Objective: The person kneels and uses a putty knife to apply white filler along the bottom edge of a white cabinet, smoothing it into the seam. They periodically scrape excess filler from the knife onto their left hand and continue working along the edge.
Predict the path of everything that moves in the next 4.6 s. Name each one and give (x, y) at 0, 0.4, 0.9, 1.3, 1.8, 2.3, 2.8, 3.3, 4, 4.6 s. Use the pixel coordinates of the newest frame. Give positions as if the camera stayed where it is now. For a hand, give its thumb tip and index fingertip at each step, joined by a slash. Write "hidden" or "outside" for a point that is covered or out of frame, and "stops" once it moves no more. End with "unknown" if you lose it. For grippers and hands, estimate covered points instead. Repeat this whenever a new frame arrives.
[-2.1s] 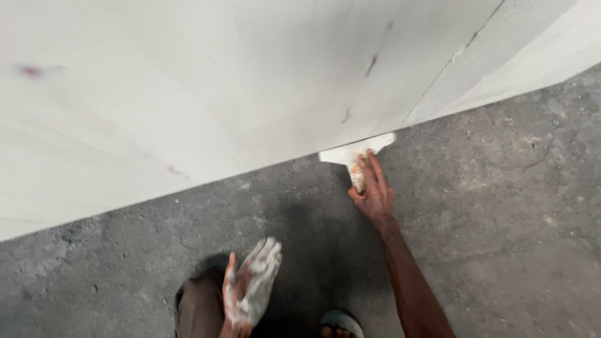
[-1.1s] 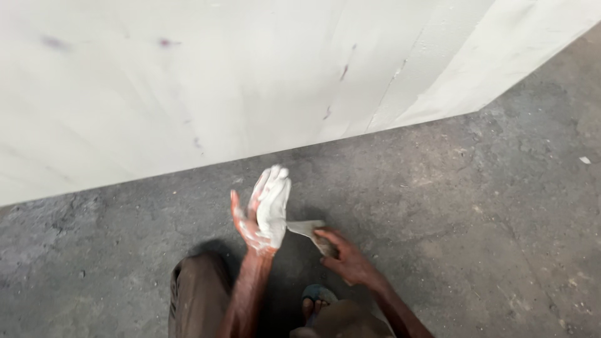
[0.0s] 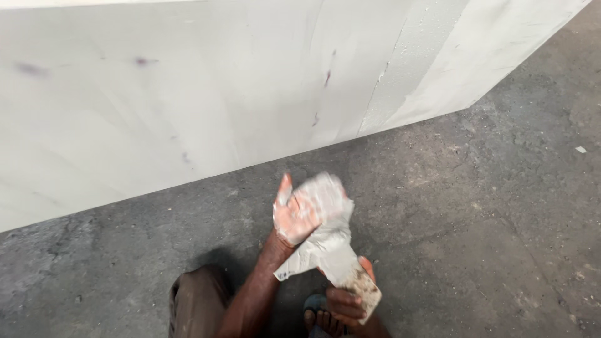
wide T-shaped putty knife: (332, 256) (368, 227) (337, 230) (368, 286) (401, 244) (437, 198) (466, 33) (452, 38) (376, 134) (364, 165)
left hand: (285, 173)/(324, 171) (282, 179)/(311, 181) (274, 189)/(313, 177) (265, 202)/(331, 234) (337, 187)/(381, 199) (372, 192)/(385, 192) (353, 211)/(355, 216) (350, 222)/(354, 228) (319, 228)/(323, 230) (323, 166)/(326, 172)
right hand: (362, 254)/(323, 260) (377, 253)/(360, 229) (342, 272)/(340, 230) (388, 298)/(366, 279) (414, 264)/(406, 239) (465, 208)/(432, 206) (452, 71)/(475, 29) (433, 72)/(461, 39) (365, 138)/(383, 131) (359, 190)/(368, 165)

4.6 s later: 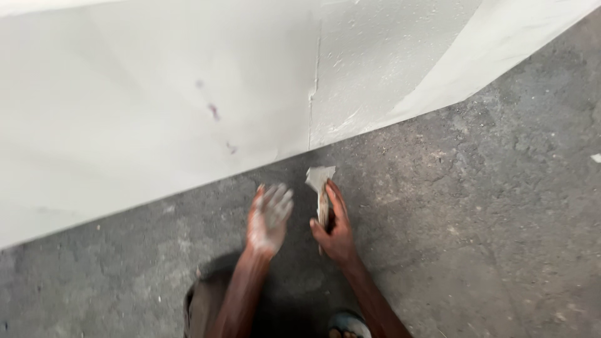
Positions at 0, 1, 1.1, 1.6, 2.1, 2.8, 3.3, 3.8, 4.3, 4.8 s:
wide T-shaped putty knife: (322, 186) (360, 53) (352, 42) (347, 32) (334, 153) (282, 283) (359, 62) (345, 35) (333, 148) (336, 183)
left hand: (262, 190)/(279, 187) (220, 258)/(253, 240) (220, 263)/(252, 246) (228, 266)/(258, 252) (233, 229)/(259, 206) (212, 237)/(253, 204) (208, 265)/(248, 245) (214, 266)/(248, 250) (205, 270)/(240, 253) (243, 235)/(268, 220)
right hand: (313, 220)/(328, 186) (345, 120)/(373, 57) (338, 110)/(364, 41) (333, 96)/(358, 34) (339, 196)/(346, 153) (301, 322)/(283, 277) (343, 134)/(373, 72) (336, 97)/(357, 43) (330, 175)/(337, 148) (337, 215)/(344, 184)

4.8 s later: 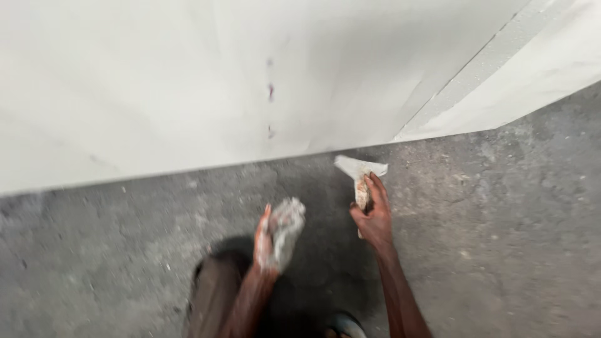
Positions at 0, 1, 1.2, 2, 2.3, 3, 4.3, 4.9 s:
wide T-shaped putty knife: (362, 177) (372, 254) (365, 276) (364, 321) (376, 317) (371, 260) (593, 40) (559, 36)
left hand: (267, 208)/(290, 200) (230, 225)/(281, 198) (267, 240)/(321, 241) (375, 249)/(405, 240) (337, 217)/(387, 207) (338, 223)/(394, 233) unknown
right hand: (357, 208)/(368, 179) (366, 287)/(369, 243) (391, 309)/(366, 270) (403, 320)/(354, 319) (409, 327)/(366, 325) (373, 307)/(389, 265) (542, 100)/outside (500, 81)/(573, 44)

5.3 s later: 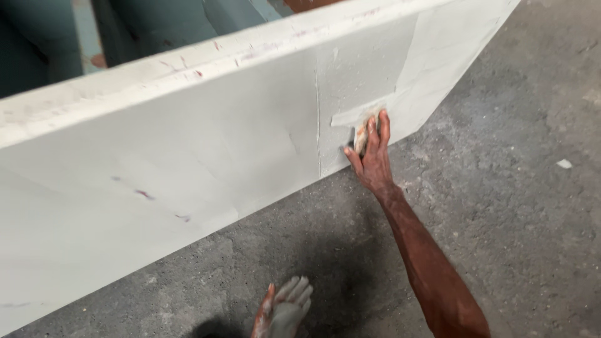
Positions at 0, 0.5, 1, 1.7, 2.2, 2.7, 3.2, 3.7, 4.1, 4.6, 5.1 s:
wide T-shaped putty knife: (363, 121) (377, 246) (378, 245) (371, 125) (333, 178) (322, 238) (297, 318) outside (434, 275) (431, 82) (256, 163)
left hand: (270, 271)/(295, 268) (300, 244)/(325, 217) (308, 271)/(324, 256) (253, 307)/(270, 300) (243, 308)/(255, 301) (260, 258)/(280, 250) (203, 290)/(258, 244) (248, 337)/(306, 318) (226, 328)/(284, 306) (223, 334)/(263, 316) outside/(253, 312)
right hand: (347, 145)/(372, 115) (388, 279)/(373, 240) (404, 283)/(375, 238) (356, 154)/(372, 123) (321, 188)/(345, 176) (319, 272)/(328, 235) outside/(304, 313) outside (438, 305)/(430, 265) (452, 149)/(446, 90) (325, 211)/(269, 174)

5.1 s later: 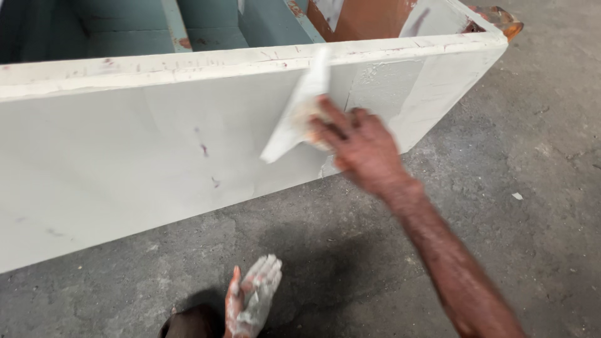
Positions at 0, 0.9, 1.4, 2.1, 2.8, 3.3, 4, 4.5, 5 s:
wide T-shaped putty knife: (306, 116) (387, 180) (370, 87) (351, 150) (287, 280) (360, 113) (352, 110) (324, 185) (349, 254)
left hand: (232, 265)/(262, 256) (237, 256)/(277, 246) (236, 272)/(268, 272) (264, 235)/(291, 225) (236, 240)/(268, 220) (229, 268)/(265, 256) (233, 275)/(263, 271) (231, 274)/(260, 269) (263, 240)/(295, 232)
right hand: (344, 159)/(316, 122) (380, 191)/(392, 161) (361, 126)/(376, 87) (358, 181)/(360, 147) (303, 319)/(291, 279) (355, 152)/(373, 115) (351, 141)/(361, 109) (324, 207)/(325, 182) (363, 276)/(336, 261)

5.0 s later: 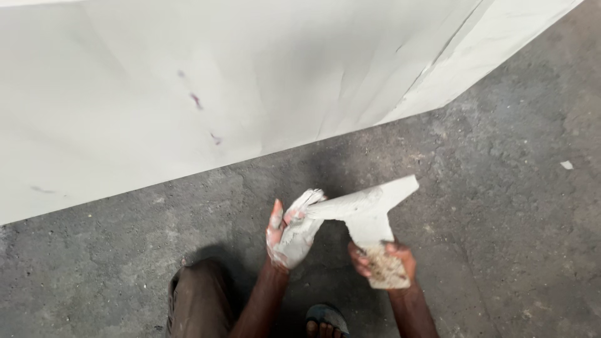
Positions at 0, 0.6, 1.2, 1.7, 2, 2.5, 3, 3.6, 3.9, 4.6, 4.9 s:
wide T-shaped putty knife: (370, 223) (336, 238) (355, 202) (341, 159) (339, 159) (375, 165) (291, 281) (335, 278) (332, 297) (339, 216) (317, 234)
left hand: (277, 202)/(311, 195) (194, 240)/(233, 213) (226, 243)/(268, 227) (223, 264)/(260, 250) (230, 264)/(266, 251) (230, 250)/(267, 239) (253, 238)/(295, 226) (296, 220)/(343, 214) (301, 229)/(333, 205) (239, 197)/(279, 183) (276, 209)/(315, 193)
right hand: (384, 247)/(355, 229) (334, 270)/(330, 232) (376, 210)/(352, 198) (361, 159)/(340, 153) (358, 157)/(336, 152) (397, 179)/(367, 170) (311, 314)/(308, 272) (357, 281)/(335, 277) (364, 294)/(319, 310) (338, 257)/(330, 211) (334, 281)/(323, 237)

